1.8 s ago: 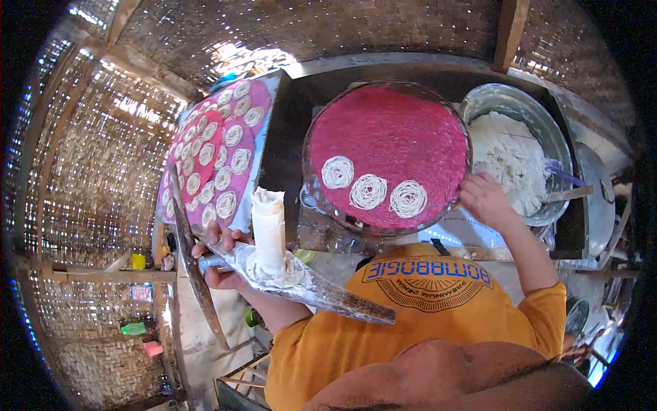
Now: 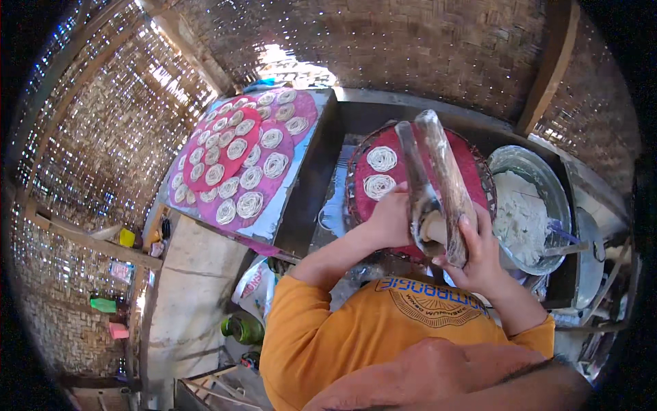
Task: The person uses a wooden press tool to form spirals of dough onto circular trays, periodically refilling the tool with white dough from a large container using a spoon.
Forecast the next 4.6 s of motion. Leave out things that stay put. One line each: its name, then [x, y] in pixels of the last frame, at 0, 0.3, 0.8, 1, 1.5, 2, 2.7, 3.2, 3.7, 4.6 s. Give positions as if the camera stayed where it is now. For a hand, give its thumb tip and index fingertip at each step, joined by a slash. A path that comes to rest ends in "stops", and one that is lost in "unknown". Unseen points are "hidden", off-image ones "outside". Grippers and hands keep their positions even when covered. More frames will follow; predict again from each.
wooden press plunger with white peg: [450, 190] [455, 170] [497, 194] [477, 192] [475, 195] [465, 193] [470, 209] [476, 189] [463, 181] [433, 155]
wooden press mold with barrel and two handles: [423, 206] [422, 189] [465, 227] [455, 210] [451, 204] [442, 198] [447, 209] [451, 184] [439, 196] [411, 167]
left hand: [432, 228]/[438, 194] [442, 216]/[439, 172] [432, 144]/[447, 88] [387, 105]/[429, 99] [364, 112]/[409, 89] [345, 104]/[396, 78] [446, 206]/[449, 199] [429, 199]/[432, 205] [345, 84]/[404, 72] [316, 98]/[348, 74]
right hand: [438, 260]/[459, 215] [471, 266]/[452, 223] [537, 257]/[486, 252] [510, 236]/[484, 243] [506, 249]/[492, 241] [501, 259]/[490, 227] [505, 277]/[498, 243] [502, 256]/[494, 225] [499, 240]/[477, 229] [465, 195]/[465, 196]

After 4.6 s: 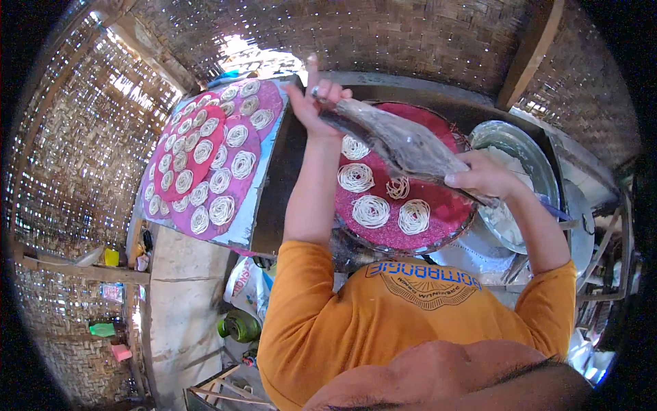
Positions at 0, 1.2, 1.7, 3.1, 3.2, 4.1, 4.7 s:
wooden press plunger with white peg: [411, 142] [424, 148] [435, 126] [395, 108] [384, 107] [408, 113] [417, 98]
wooden press mold with barrel and two handles: [388, 156] [398, 151] [416, 136] [376, 118] [366, 116] [386, 116] [396, 102]
left hand: [278, 90]/[311, 59] [403, 161]/[407, 153] [388, 168]/[377, 154] [282, 76]/[313, 52] [271, 72]/[302, 46] [393, 122]/[402, 127] [389, 138]/[377, 97]
right hand: [449, 183]/[449, 182] [463, 194]/[455, 184] [469, 170]/[460, 170] [437, 129]/[437, 123] [428, 129]/[429, 126] [448, 144]/[446, 136] [456, 139]/[449, 143]

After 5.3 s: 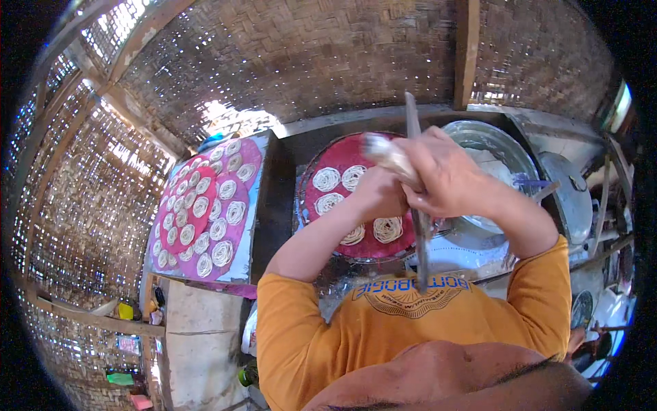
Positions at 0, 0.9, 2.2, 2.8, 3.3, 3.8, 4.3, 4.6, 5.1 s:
wooden press plunger with white peg: [395, 159] [439, 157] [272, 234] [366, 222] [473, 223] [459, 244] [465, 227] [470, 225] [464, 217]
wooden press mold with barrel and two handles: [417, 195] [322, 177] [213, 258] [264, 228] [449, 204] [447, 201] [447, 194] [454, 192] [444, 182]
wooden dough spoon: [544, 191] [544, 191] [524, 206] [519, 195] [530, 192] [576, 239] [575, 201] [572, 187] [553, 166]
left hand: [412, 192]/[414, 182] [331, 158]/[343, 135] [209, 245]/[218, 219] [272, 217]/[285, 190] [462, 214]/[458, 178] [455, 206]/[452, 178] [456, 200]/[455, 176] [465, 196]/[459, 173] [446, 189]/[444, 169]
right hand: [411, 188]/[397, 139] [483, 188]/[485, 166] [510, 223]/[512, 223] [524, 209]/[525, 207] [541, 197]/[530, 185] [496, 217]/[496, 217] [549, 186]/[555, 181] [508, 193]/[509, 191] [544, 170]/[551, 160]

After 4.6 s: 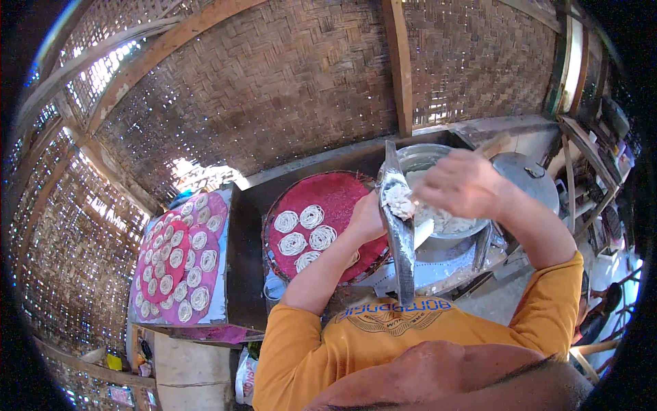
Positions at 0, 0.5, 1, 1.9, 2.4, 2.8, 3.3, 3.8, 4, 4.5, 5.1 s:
wooden press plunger with white peg: [419, 236] [413, 231] [398, 224] [417, 215] [404, 216] [380, 208] [406, 193] [363, 194] [347, 205] [298, 262] [205, 333]
wooden press mold with barrel and two handles: [397, 211] [387, 204] [370, 196] [393, 198] [374, 193] [296, 188] [328, 217] [332, 221] [340, 234] [286, 281] [226, 319]
wooden dough spoon: [472, 162] [457, 156] [451, 156] [418, 187] [430, 198] hidden hidden hidden hidden hidden hidden
round woven tray with pink mat: [327, 228] [327, 228] [327, 228] [327, 228] [327, 228] [327, 228] [327, 228] [327, 228] [327, 228] [327, 228] [332, 241]
left hand: [408, 211]/[399, 193] [390, 210]/[386, 193] [376, 198]/[369, 186] [389, 189]/[389, 178] [371, 188]/[369, 180] [329, 190]/[325, 174] [345, 233]/[340, 201] [348, 236]/[340, 219] [357, 252]/[348, 217] [289, 265]/[285, 248] [232, 305]/[240, 289]
right hand: [436, 194]/[436, 192] [468, 164]/[471, 152] [468, 157]/[470, 146] [427, 195]/[435, 181] [432, 206]/[440, 196] [457, 210]/[460, 183] [434, 203]/[394, 187] [385, 251]/[373, 190] [382, 264]/[364, 213] [358, 230]/[343, 187] [400, 220]/[400, 227]

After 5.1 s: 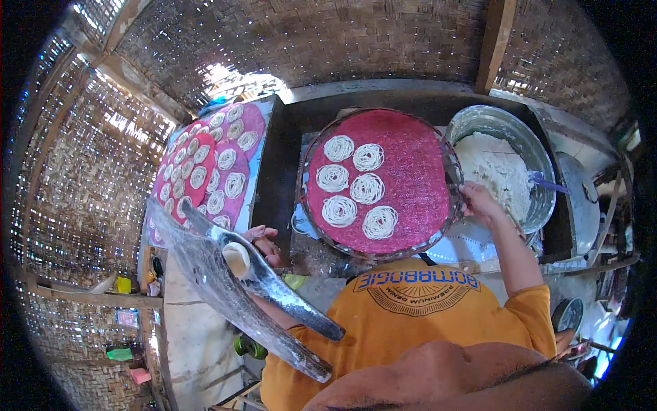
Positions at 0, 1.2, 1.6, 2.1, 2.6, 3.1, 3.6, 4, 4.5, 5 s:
wooden press plunger with white peg: [221, 283] [414, 157] [392, 171] [379, 181] [369, 189] [396, 187] [408, 165] [413, 153] [417, 141] [405, 138]
wooden press mold with barrel and two handles: [246, 267] [385, 203] [371, 193] [356, 199] [349, 205] [378, 201] [385, 173] [392, 164] [398, 159] [385, 153]
left hand: [256, 253]/[268, 232] [310, 147]/[321, 69] [282, 120]/[304, 123] [252, 135]/[273, 144] [234, 145]/[258, 159] [375, 171]/[385, 168] [378, 181]/[386, 182] [363, 190]/[354, 163] [291, 86]/[333, 61] [288, 98]/[319, 74]
right hand: [461, 187]/[458, 194] [487, 218]/[434, 219] [436, 207]/[420, 208] [449, 241]/[432, 218] [445, 248]/[428, 212] [458, 244]/[442, 207] [454, 223]/[443, 188] [461, 219]/[450, 192] [460, 173]/[448, 190] [454, 172]/[447, 171]

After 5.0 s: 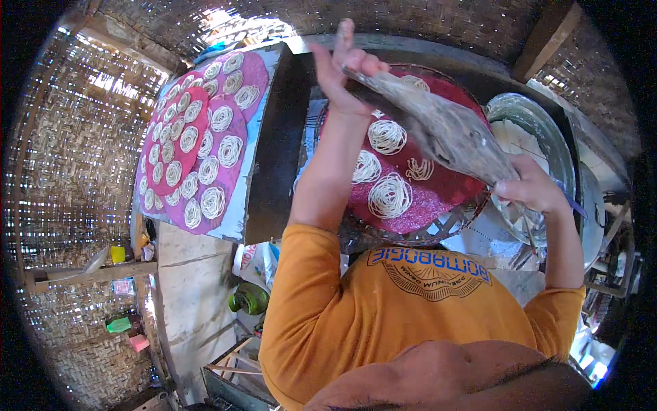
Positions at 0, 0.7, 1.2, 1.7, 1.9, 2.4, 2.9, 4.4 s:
wooden press plunger with white peg: [452, 132] [448, 151] [455, 146] [470, 121] [477, 125] [495, 156] [493, 158] [501, 158]
wooden press mold with barrel and two handles: [424, 144] [426, 157] [432, 151] [447, 124] [454, 128] [472, 170] [469, 162] [482, 154]
left hand: [303, 53]/[347, 27] [280, 63]/[329, 33] [430, 117]/[436, 117] [426, 139]/[422, 132] [420, 162]/[422, 138] [353, 23]/[423, 10] [380, 49]/[427, 41] [464, 155]/[470, 146]
right hand: [499, 188]/[486, 175] [497, 216]/[484, 180] [503, 216]/[495, 179] [504, 192]/[496, 166] [511, 198]/[501, 175] [534, 208]/[506, 217] [524, 205]/[519, 209] [524, 217]/[523, 207]

